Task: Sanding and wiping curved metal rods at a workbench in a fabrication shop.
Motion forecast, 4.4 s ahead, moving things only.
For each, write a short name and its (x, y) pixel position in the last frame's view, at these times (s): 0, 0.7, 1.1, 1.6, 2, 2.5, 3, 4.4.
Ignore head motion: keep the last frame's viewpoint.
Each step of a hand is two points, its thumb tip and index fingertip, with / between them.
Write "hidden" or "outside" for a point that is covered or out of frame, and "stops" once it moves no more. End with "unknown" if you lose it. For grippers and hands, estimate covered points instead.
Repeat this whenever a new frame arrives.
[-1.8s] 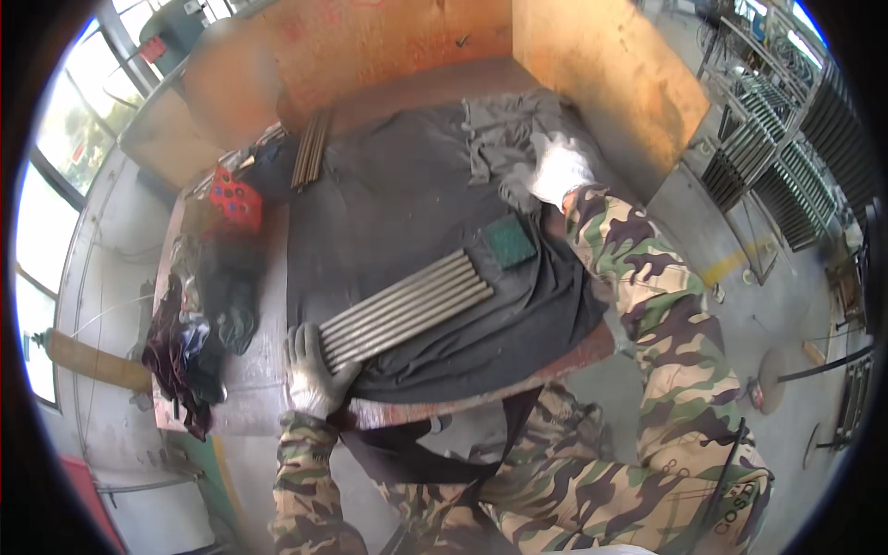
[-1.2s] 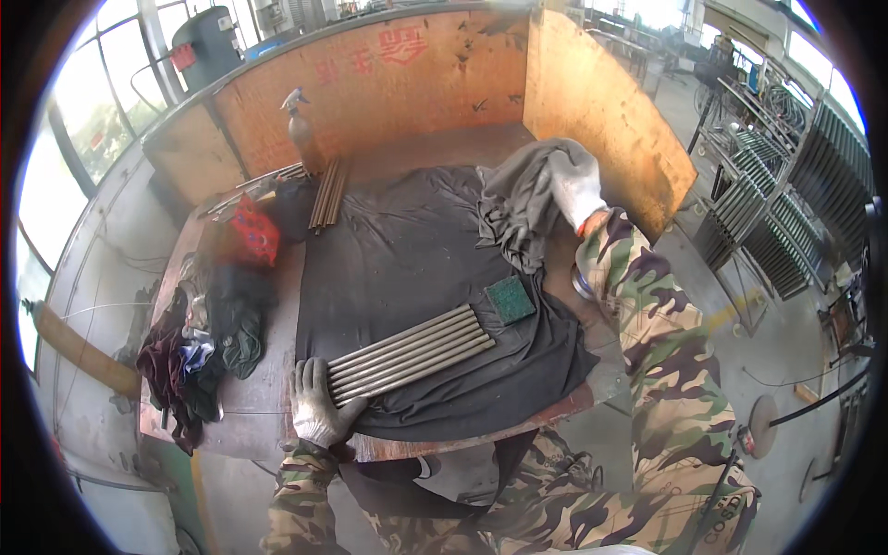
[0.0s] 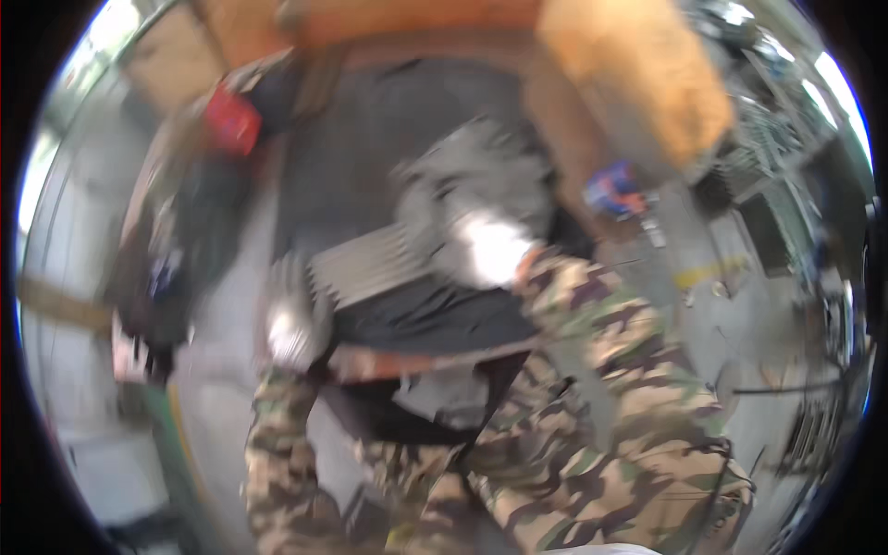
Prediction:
grey wiping rag: (475, 194) (406, 218) (470, 194) (398, 222) (468, 199) (521, 158) (495, 167) (486, 135)
left hand: (325, 295)/(300, 259) (312, 295)/(286, 262) (318, 274)/(290, 244) (302, 286)/(276, 250) (318, 285)/(291, 260) (323, 285)/(288, 254) (328, 288)/(292, 248) (332, 291)/(297, 248)
right hand: (452, 241)/(451, 218) (347, 300)/(337, 250) (451, 230)/(448, 182) (330, 311)/(308, 269) (452, 253)/(439, 203) (527, 196)/(513, 156) (506, 207)/(478, 188) (472, 220)/(451, 194)

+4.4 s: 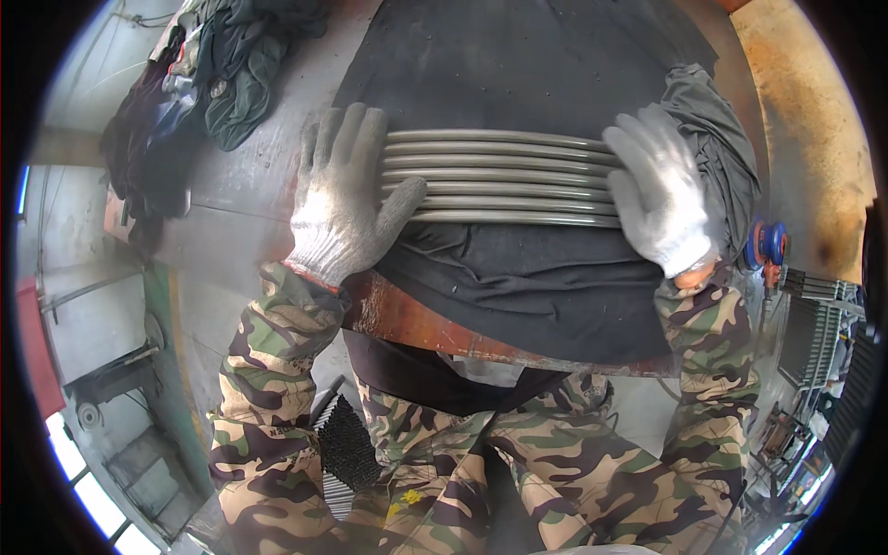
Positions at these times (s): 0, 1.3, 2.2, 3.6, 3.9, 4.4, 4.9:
green scouring pad: hidden (693, 177) (602, 162) (546, 117) (531, 123) (627, 143) (547, 134)
left hand: (406, 179)/(377, 109) (387, 174)/(352, 115) (413, 176)/(374, 108) (415, 179)/(399, 113) (417, 177)/(404, 112) (384, 175)/(388, 115) (368, 170)/(360, 116)
right hand: (623, 174)/(619, 131) (696, 198)/(696, 153) (591, 203)/(597, 142) (554, 157)/(538, 123) (529, 156)/(530, 129) (601, 166)/(606, 143) (526, 151)/(526, 131)

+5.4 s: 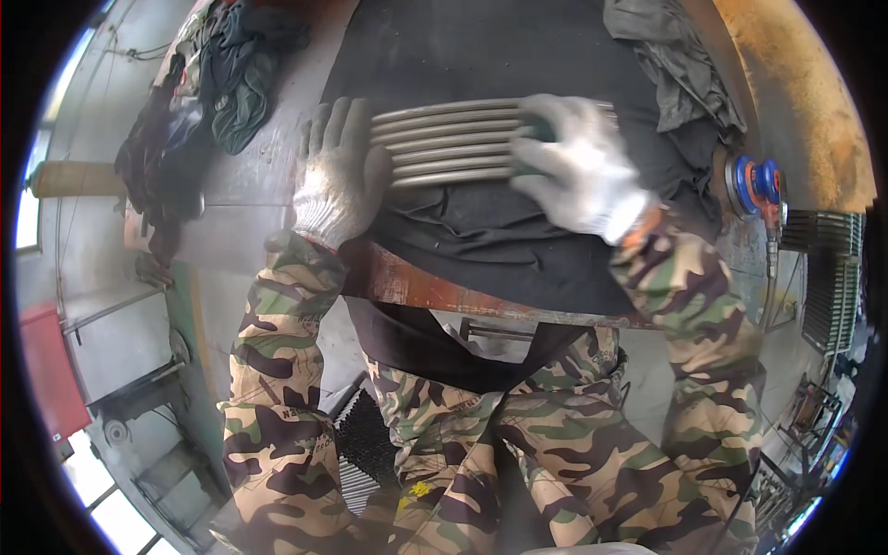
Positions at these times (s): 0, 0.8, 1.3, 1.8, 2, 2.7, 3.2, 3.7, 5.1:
bunch of shiny steel rods: (476, 142) (476, 142) (476, 142) (476, 142) (476, 142) (476, 142) hidden hidden (471, 160)
grey wiping rag: (673, 62) (673, 62) (673, 62) (673, 62) (675, 41) (630, 29) (517, 119) (534, 122) (673, 106)
green scouring pad: (538, 139) (528, 138) (574, 123) (698, 173) (706, 182) stops
left hand: (374, 151)/(362, 103) (389, 142)/(368, 99) (375, 140)/(357, 95) (370, 136)/(353, 95) (374, 132)/(357, 90) (384, 131)/(360, 93) (396, 139)/(368, 89) (391, 149)/(375, 100) (394, 197)/(364, 131)
right hand: (529, 181)/(526, 153) (523, 180)/(518, 152) (557, 157)/(557, 131) (686, 154)/(700, 148) (687, 69)/(699, 65) (678, 34)/(669, 12) (488, 155)/(477, 93) (444, 171)/(466, 153) (595, 189)/(579, 110)

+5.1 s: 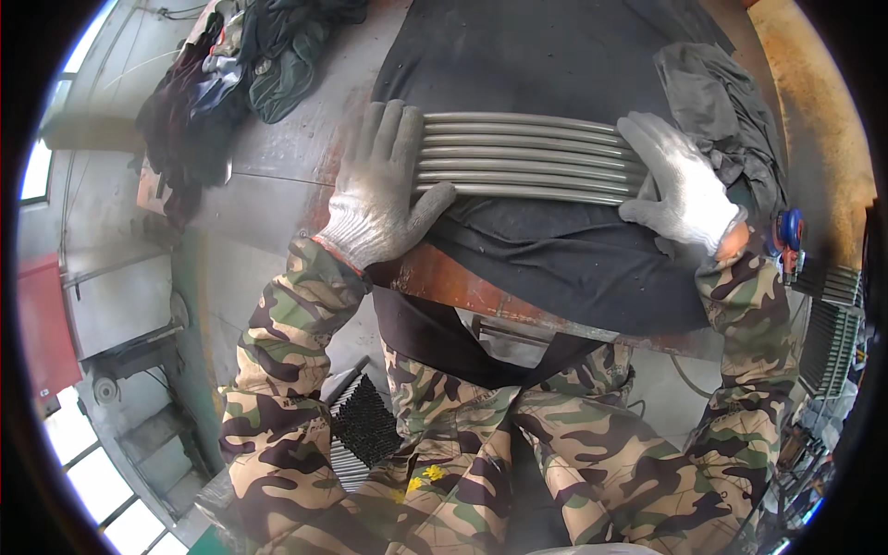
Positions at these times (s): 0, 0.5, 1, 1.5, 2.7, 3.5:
bunch of shiny steel rods: (520, 155) (542, 155) (509, 152) (542, 137) (481, 42) (615, 11)
grey wiping rag: (719, 125) (719, 125) (719, 125) (719, 125) (673, 143) (678, 146)
left hand: (433, 182)/(411, 109) (432, 176)/(439, 109) (418, 174)/(415, 145) (424, 165)/(422, 144) (495, 195)/(492, 181) (600, 172)/(587, 141)
right hand: (634, 201)/(631, 121) (626, 196)/(622, 142) (585, 177)/(576, 150) (549, 145)/(558, 137) (732, 70)/(738, 61) (631, 196)/(650, 130)

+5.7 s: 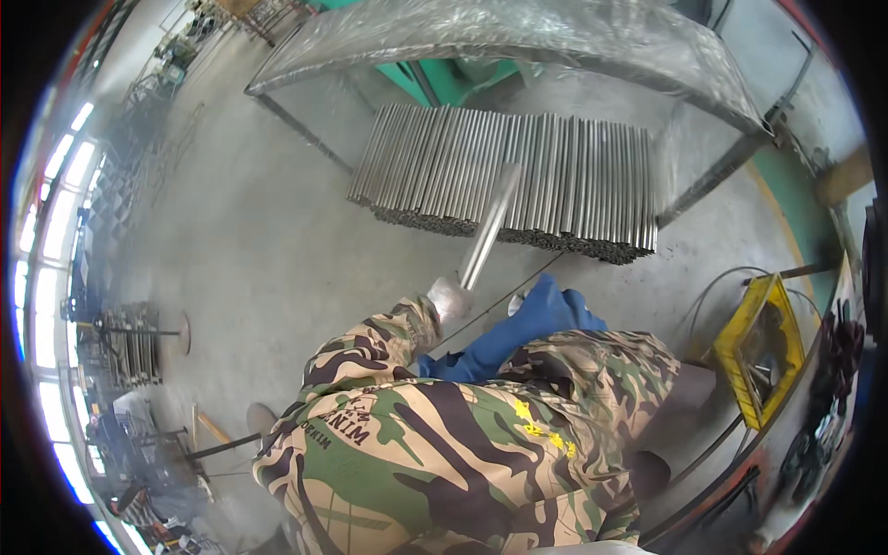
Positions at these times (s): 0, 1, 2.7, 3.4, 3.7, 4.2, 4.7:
bunch of shiny steel rods: (490, 229) (419, 150) hidden hidden hidden hidden hidden
left hand: (469, 296)/(461, 293) (407, 200)/(396, 194) (404, 220)/(396, 216) (407, 239)/(403, 234) (430, 288)/(433, 282) (558, 277)/(552, 273) (523, 296)/(528, 295)
right hand: (804, 463)/(818, 450) (762, 473)/(770, 466) (736, 502)/(742, 494) (736, 514)/(742, 508) (730, 523)/(738, 516) (707, 547)/(720, 538) outside

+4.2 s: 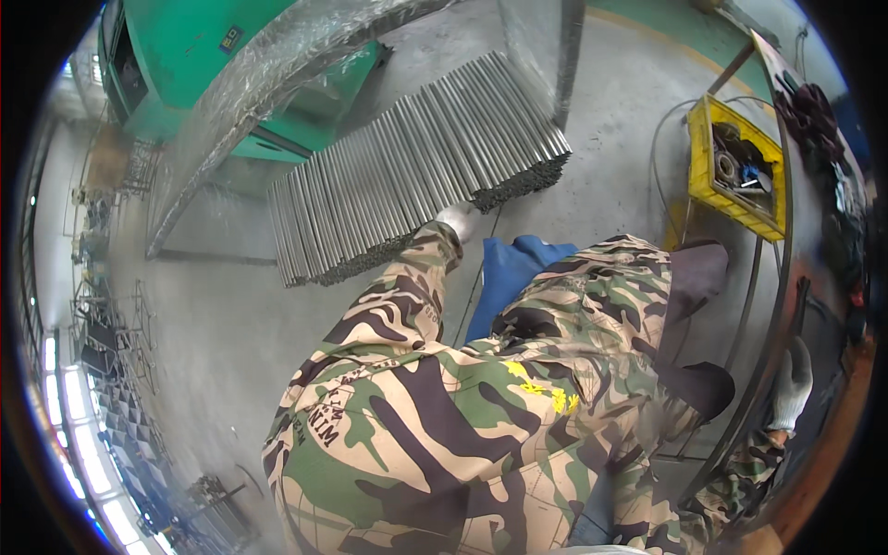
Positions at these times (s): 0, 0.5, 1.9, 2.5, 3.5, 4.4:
left hand: (479, 212)/(474, 212) (466, 249)/(470, 245) (831, 308)/(832, 287) (829, 307)/(828, 292) (830, 300)/(829, 289) (842, 285)/(842, 276)
right hand: (787, 356)/(794, 341) (769, 395)/(779, 384) (691, 445)/(695, 457) (686, 451)/(687, 456) (649, 456)/(651, 459) (689, 458)/(689, 458)

